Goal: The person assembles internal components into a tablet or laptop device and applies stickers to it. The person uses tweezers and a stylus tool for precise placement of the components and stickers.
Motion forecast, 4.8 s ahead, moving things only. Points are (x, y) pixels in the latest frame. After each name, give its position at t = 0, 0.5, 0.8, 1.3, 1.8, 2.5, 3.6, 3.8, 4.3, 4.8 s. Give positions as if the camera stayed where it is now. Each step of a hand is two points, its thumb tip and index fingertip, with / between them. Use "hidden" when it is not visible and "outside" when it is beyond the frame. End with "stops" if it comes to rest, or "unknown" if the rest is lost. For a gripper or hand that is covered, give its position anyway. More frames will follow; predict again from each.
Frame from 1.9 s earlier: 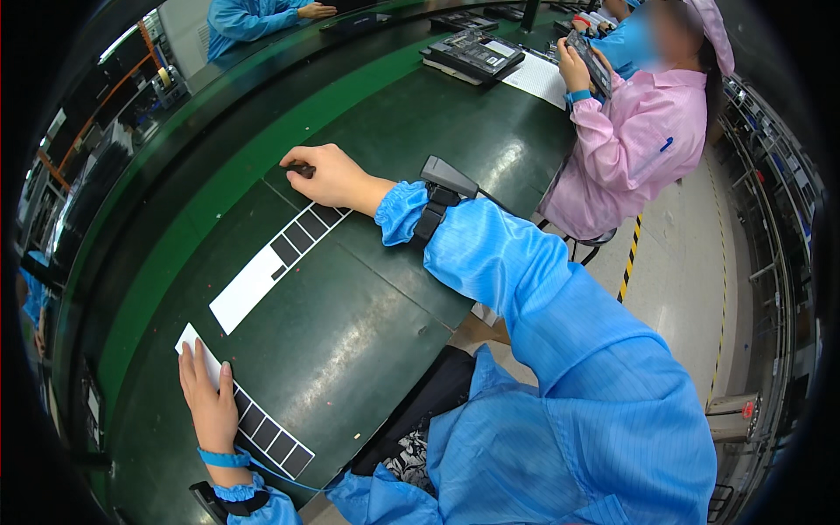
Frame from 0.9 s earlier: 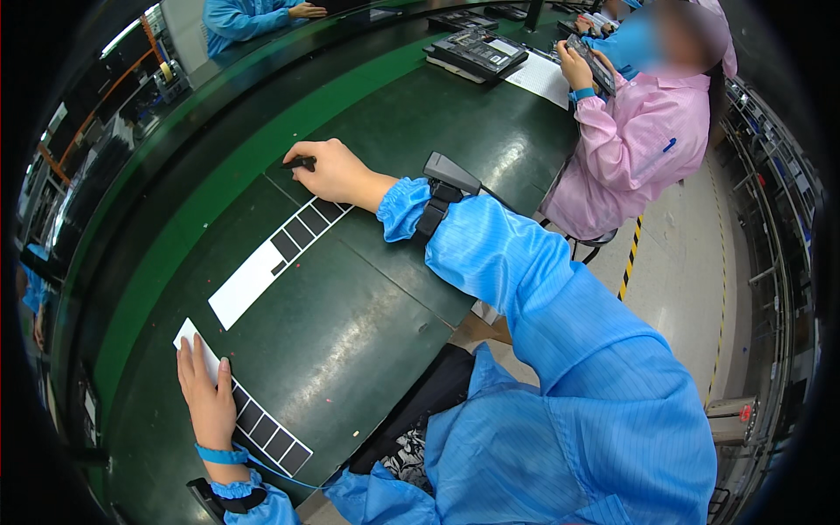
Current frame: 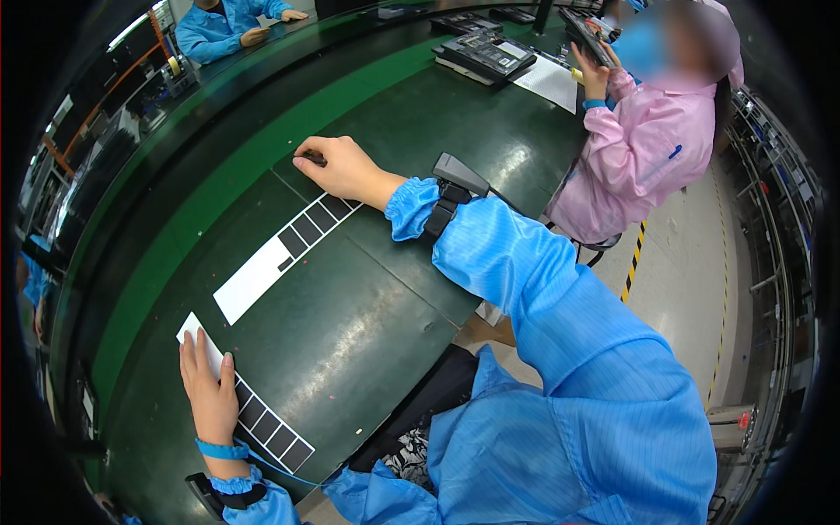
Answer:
black tweezers: (312, 156) (312, 158) (311, 160) (341, 107) (331, 76) (418, 97) (488, 148) (481, 217) (401, 162) (320, 209)
open tablet with exposed battery and circuit board: (466, 24) (466, 24) (466, 24) (466, 24) (348, 61) (360, 98) (432, 225) (400, 297) (362, 346) (362, 346)
right hand: (298, 163)/(300, 156) (298, 167)/(300, 160) (297, 166)/(299, 159) (327, 115)/(332, 97) (327, 91)/(337, 65) (403, 120)/(395, 98) (469, 160)/(470, 138) (463, 225)/(470, 202) (381, 147)/(342, 168) (301, 219)/(306, 219)

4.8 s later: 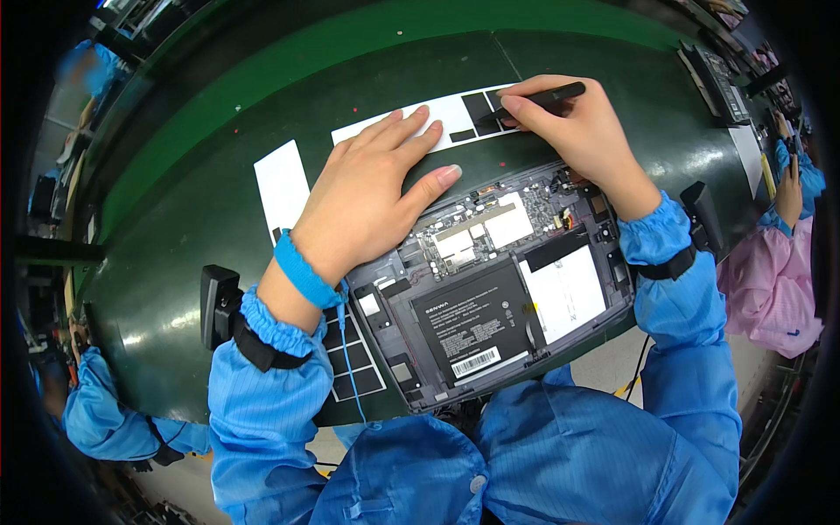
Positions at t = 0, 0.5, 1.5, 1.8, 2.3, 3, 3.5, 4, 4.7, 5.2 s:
black tweezers: (535, 101) (533, 104) (545, 98) (548, 96) (554, 95) (563, 91) (554, 90) (578, 93) (561, 87) (579, 90)
small black sticker: (462, 135) (462, 135) (462, 135) (462, 135) (478, 126) (471, 126) (467, 126) (489, 119) (484, 112) hidden

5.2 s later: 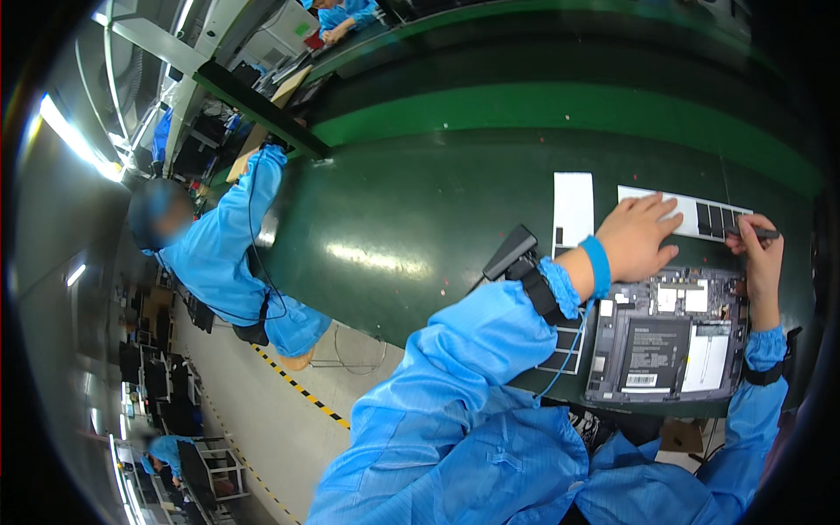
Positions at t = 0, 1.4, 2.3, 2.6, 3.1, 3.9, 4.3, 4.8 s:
black tweezers: (752, 232) (765, 251) (632, 245) (614, 222) (592, 230) (783, 332) (779, 300) (754, 221)
left hand: (672, 253)/(677, 218) (685, 259)/(684, 228) (344, 218)/(329, 210) (350, 216)/(336, 208) (349, 221)/(334, 212) (371, 266)/(348, 242) (377, 274)/(353, 254) (360, 241)/(340, 230)
right hand: (743, 219)/(738, 220) (762, 242)/(760, 237) (647, 216)/(646, 225) (623, 198)/(619, 205) (595, 207)/(599, 211) (791, 323)/(790, 321) (786, 298)/(786, 289) (748, 204)/(739, 202)

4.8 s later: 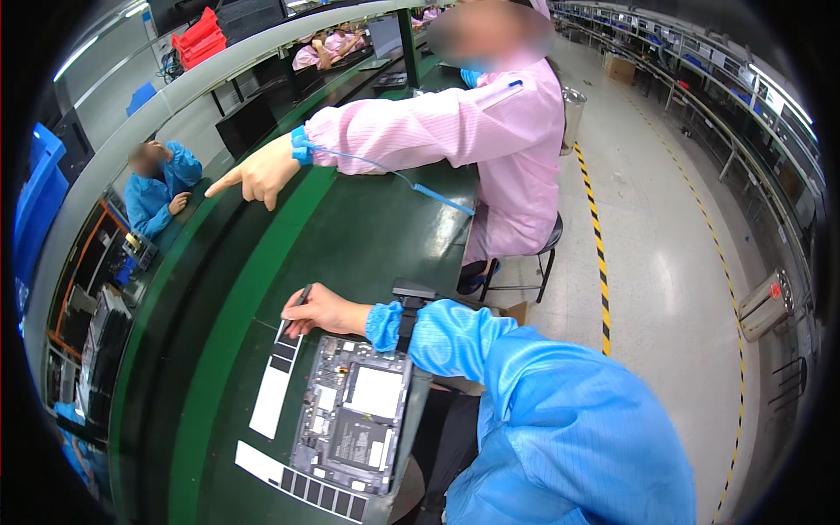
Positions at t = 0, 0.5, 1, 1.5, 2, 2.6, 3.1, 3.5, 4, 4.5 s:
black tweezers: (297, 308) (306, 299) (309, 299) (321, 284) (363, 265) (368, 257) (376, 256) (378, 257) (379, 264) (381, 270)
left hand: outside outside outside outside (247, 515)/(248, 522) (250, 514)/(251, 521) (251, 515)/(253, 522) (252, 516)/(254, 523) stops
right hand: (281, 315)/(281, 320) (298, 298)/(297, 300) (298, 302)/(295, 304) (317, 282)/(312, 283) (357, 257)/(357, 258) (364, 251)/(365, 256) (372, 246)/(372, 252) (372, 248)/(373, 254) (376, 254)/(375, 259) (376, 258)/(377, 263)

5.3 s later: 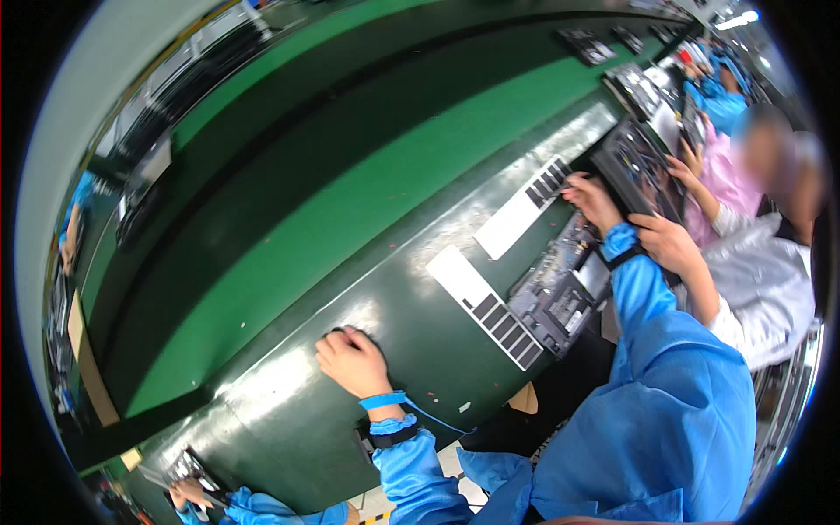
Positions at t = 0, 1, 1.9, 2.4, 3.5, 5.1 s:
black tweezers: (575, 182) (574, 220) (548, 237) (559, 243) (570, 248) (572, 246)
small black sticker: hidden (543, 227) (524, 247) (529, 247) hidden hidden
left hand: (353, 323)/(352, 336) (509, 332)/(478, 305) (426, 373)/(398, 354) (427, 384)/(413, 357) (418, 378)/(392, 357) (425, 377)/(398, 356)
right hand: (577, 180)/(573, 180) (567, 217)/(563, 218) (543, 235)/(537, 236) (551, 242)/(545, 240) (563, 251)/(558, 244) (568, 246)/(564, 239)

